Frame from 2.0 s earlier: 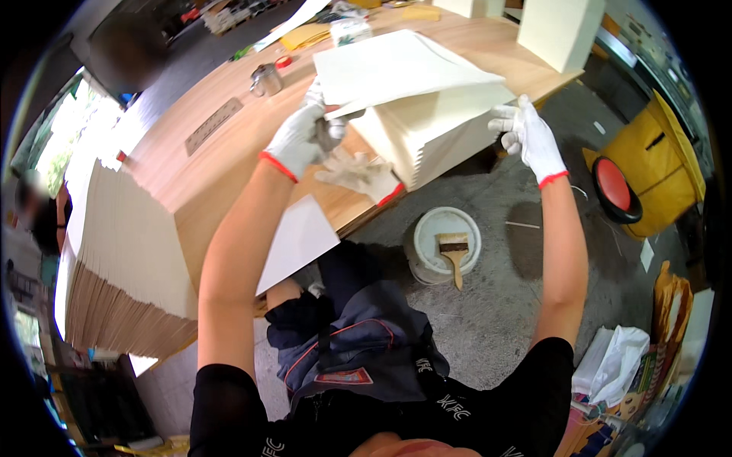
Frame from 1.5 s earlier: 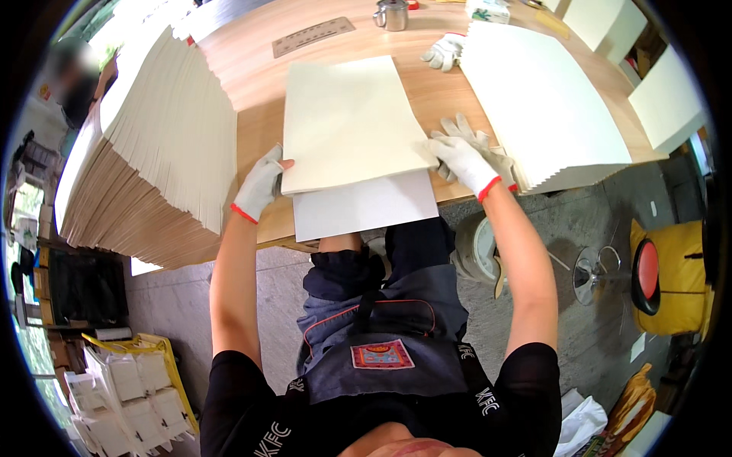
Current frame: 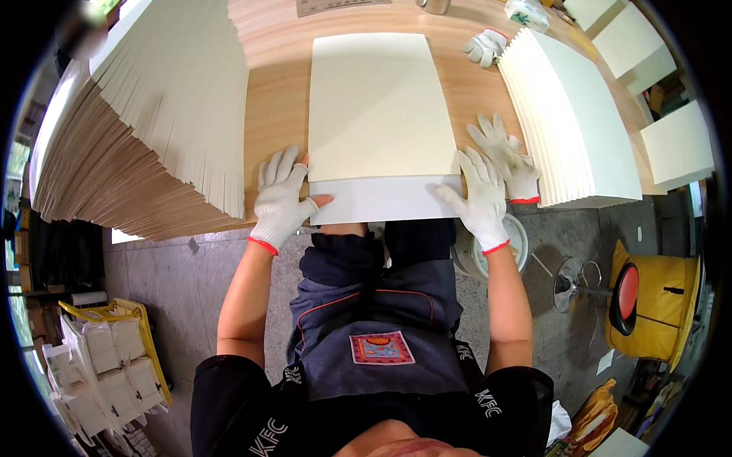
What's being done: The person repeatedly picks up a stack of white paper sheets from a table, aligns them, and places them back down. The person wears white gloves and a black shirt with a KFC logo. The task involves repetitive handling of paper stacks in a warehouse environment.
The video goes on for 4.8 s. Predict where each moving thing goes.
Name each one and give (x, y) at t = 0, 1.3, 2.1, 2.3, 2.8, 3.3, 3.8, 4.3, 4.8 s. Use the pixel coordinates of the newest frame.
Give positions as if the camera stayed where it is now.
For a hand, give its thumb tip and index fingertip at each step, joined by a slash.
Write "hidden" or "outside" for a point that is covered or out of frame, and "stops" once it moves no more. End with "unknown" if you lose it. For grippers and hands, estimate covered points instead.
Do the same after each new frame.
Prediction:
cream paper pad: (380, 107) (377, 91) (377, 91) (377, 91) (377, 91) (377, 91) (382, 89) (376, 89) hidden
printed kraft wrapper with white back: (384, 199) (385, 157) (378, 160) (379, 163) (381, 164) (384, 158) (378, 152) (391, 126) (127, 84)
stained work glove with red cuff: (506, 158) (506, 158) (467, 150) (370, 182) (395, 171) (507, 156) (508, 168) stops
left hand: (327, 201)/(302, 169) (339, 162)/(322, 150) (340, 158)/(403, 157) (357, 150)/(402, 154) (346, 158)/(411, 161) (385, 184)/(414, 168) (310, 161)/(323, 160) (310, 115)/(310, 114) unknown
right hand: (438, 188)/(464, 155) (418, 145)/(437, 145) (472, 160)/(467, 146) (369, 180)/(364, 165) (403, 177)/(390, 163) (459, 168)/(451, 145) (447, 172)/(440, 155) (441, 100)/(426, 99) outside

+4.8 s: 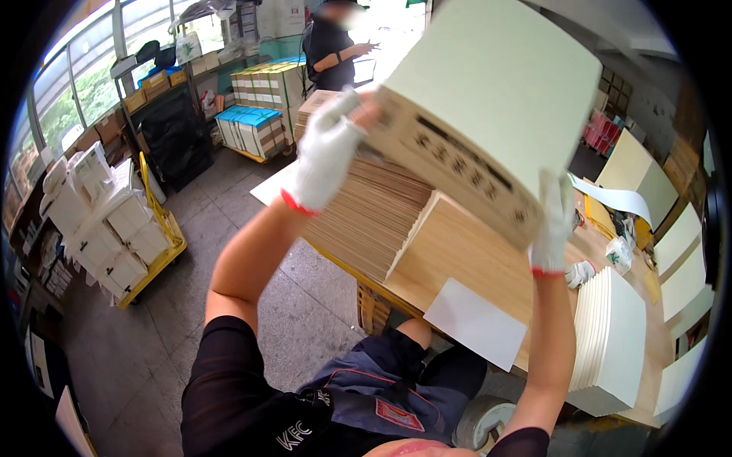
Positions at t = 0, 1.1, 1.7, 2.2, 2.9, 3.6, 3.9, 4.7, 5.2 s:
cream paper pad: (492, 103) (436, 109) hidden hidden hidden hidden hidden hidden hidden
cream paper pad: (623, 337) (623, 337) (619, 338) (621, 336) (619, 324) (491, 276) (492, 277) stops
left hand: (375, 109)/(380, 101) (452, 217)/(485, 200) (568, 369)/(588, 372) (588, 356)/(598, 352) (591, 305)/(592, 313) (436, 281)/(435, 257) (424, 313)/(429, 277) (423, 312)/(432, 282) (422, 312)/(427, 284)
right hand: (546, 179)/(545, 166) (470, 236)/(471, 237) (499, 389)/(495, 385) (583, 403)/(598, 392) (634, 408)/(622, 402) (519, 331)/(526, 332) (500, 350)/(524, 337) stops

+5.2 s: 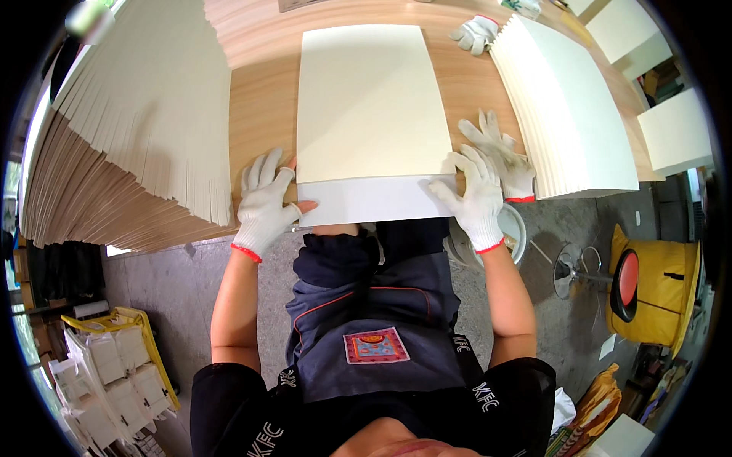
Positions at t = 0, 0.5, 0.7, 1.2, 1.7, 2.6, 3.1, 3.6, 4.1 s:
cream paper pad: (369, 101) (369, 100) (371, 99) (371, 97) (370, 98) (371, 86) stops
printed kraft wrapper with white back: (375, 200) (375, 200) (375, 200) (375, 200) (381, 193) (376, 155) (373, 156) (375, 156) (383, 161)
stained work glove with red cuff: (503, 155) (503, 155) (503, 155) (503, 155) (503, 155) (503, 155) (503, 155) (492, 143) (293, 180)
left hand: (311, 205)/(291, 172) (310, 204)/(290, 171) (313, 203)/(293, 164) (313, 201)/(292, 163) (337, 221)/(341, 178) (327, 147)/(315, 147) (330, 153)/(369, 122) (328, 158)/(402, 162) (347, 150)/(404, 155)
right hand: (435, 183)/(455, 157) (431, 184)/(453, 159) (434, 183)/(456, 158) (435, 181)/(456, 156) (433, 181)/(454, 156) (413, 149)/(431, 144) (408, 147)/(427, 142) (483, 147)/(486, 134) (310, 186)/(308, 171)

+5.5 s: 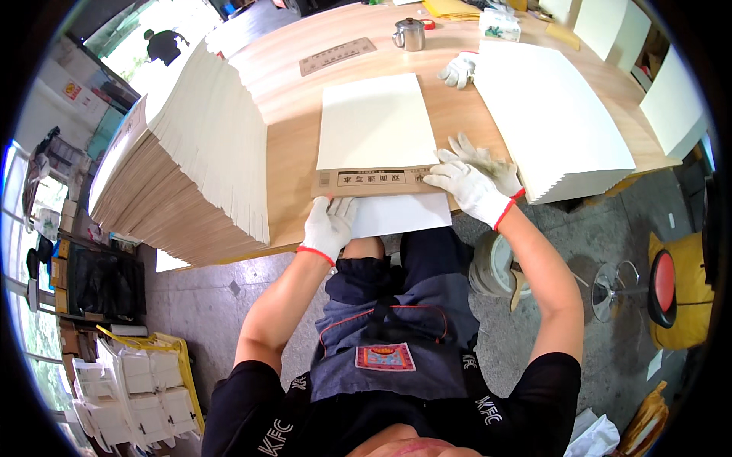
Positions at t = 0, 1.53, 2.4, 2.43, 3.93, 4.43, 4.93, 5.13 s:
cream paper pad: (374, 128) (142, 117) (122, 127) (122, 127) hidden hidden hidden hidden
cream paper pad: (551, 105) (551, 105) (551, 105) (551, 105) (568, 108) (558, 98) (373, 137) (375, 143)
printed kraft wrapper with white back: (375, 181) (148, 129) hidden hidden hidden hidden hidden hidden
left hand: (328, 190)/(335, 190) (102, 183)/(110, 186) (491, 175)/(513, 148) (511, 175)/(533, 150) (543, 114)/(535, 112) (483, 90)/(490, 97) (320, 170)/(319, 154) (323, 197)/(302, 177)
right hand: (448, 184)/(432, 178) (181, 75)/(220, 67) (465, 221)/(473, 202) (470, 227)/(477, 210) (571, 193)/(576, 163) (633, 165)/(614, 166) (438, 151)/(439, 160) (440, 162)/(453, 154)

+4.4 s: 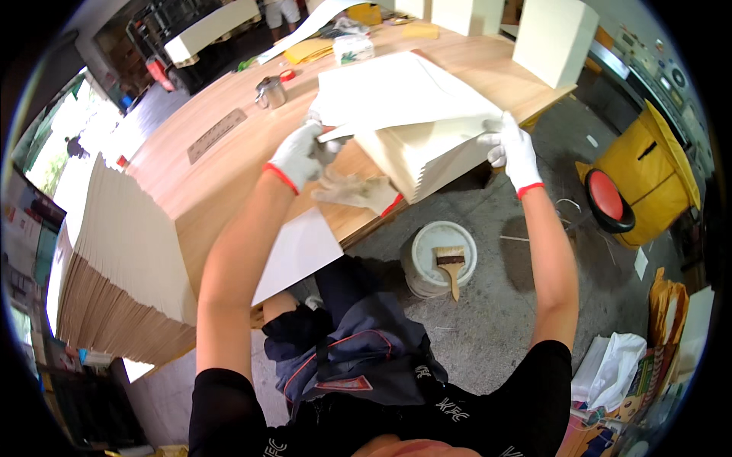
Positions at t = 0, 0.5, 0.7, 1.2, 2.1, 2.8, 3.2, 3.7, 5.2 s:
cream paper pad: (403, 94) (255, 203) (258, 208) (255, 210) (256, 211) (250, 212) (250, 198) stops
printed kraft wrapper with white back: (297, 251) (297, 251) (297, 251) (297, 251) (297, 251) (289, 268) (276, 244) stops
stained work glove with red cuff: (359, 191) (359, 191) (359, 191) (359, 191) (359, 191) (359, 191) (359, 191) (359, 191) (347, 202)
left hand: (327, 123)/(336, 126) (222, 249)/(219, 235) (234, 272)/(212, 261) (253, 297)/(228, 276) (254, 298)/(231, 280) (263, 297)/(258, 275) (250, 260)/(243, 258) (247, 262)/(257, 225) (251, 256)/(297, 233)
right hand: (502, 114)/(485, 126) (312, 193)/(319, 200) (317, 203)/(329, 190) (322, 245)/(330, 205) (324, 244)/(332, 207) (321, 233)/(323, 203) (286, 231)/(309, 216) (291, 229)/(301, 217) (345, 205)/(329, 190)

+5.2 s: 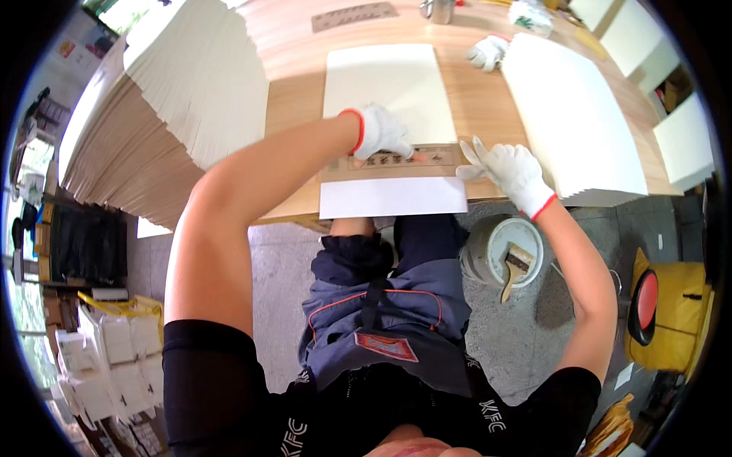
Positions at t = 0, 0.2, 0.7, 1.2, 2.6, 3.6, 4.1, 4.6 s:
cream paper pad: (387, 98) (387, 98) (386, 102) (383, 98) (138, 53) hidden hidden hidden
printed kraft wrapper with white back: (391, 161) (396, 160) (390, 156) (387, 132) (118, 82) hidden hidden hidden
stained work glove with red cuff: (483, 162) (519, 152) (518, 171) stops
wooden glue brush: (516, 267) (516, 267) (516, 267) (516, 267) (516, 267) (516, 267) (509, 263) (542, 251)
left hand: (354, 159)/(416, 162) (385, 183)/(426, 171) (335, 168)/(344, 166) (327, 121)/(332, 120) (74, 147)/(67, 140) (535, 165)/(567, 165) (527, 158)/(561, 158) (528, 158)/(558, 153)
right hand: (483, 165)/(475, 141) (493, 153)/(490, 130) (459, 177)/(448, 157) (444, 104)/(431, 109) outside/(223, 10) (473, 243)/(465, 241) (495, 288)/(520, 286) (532, 272)/(542, 264)

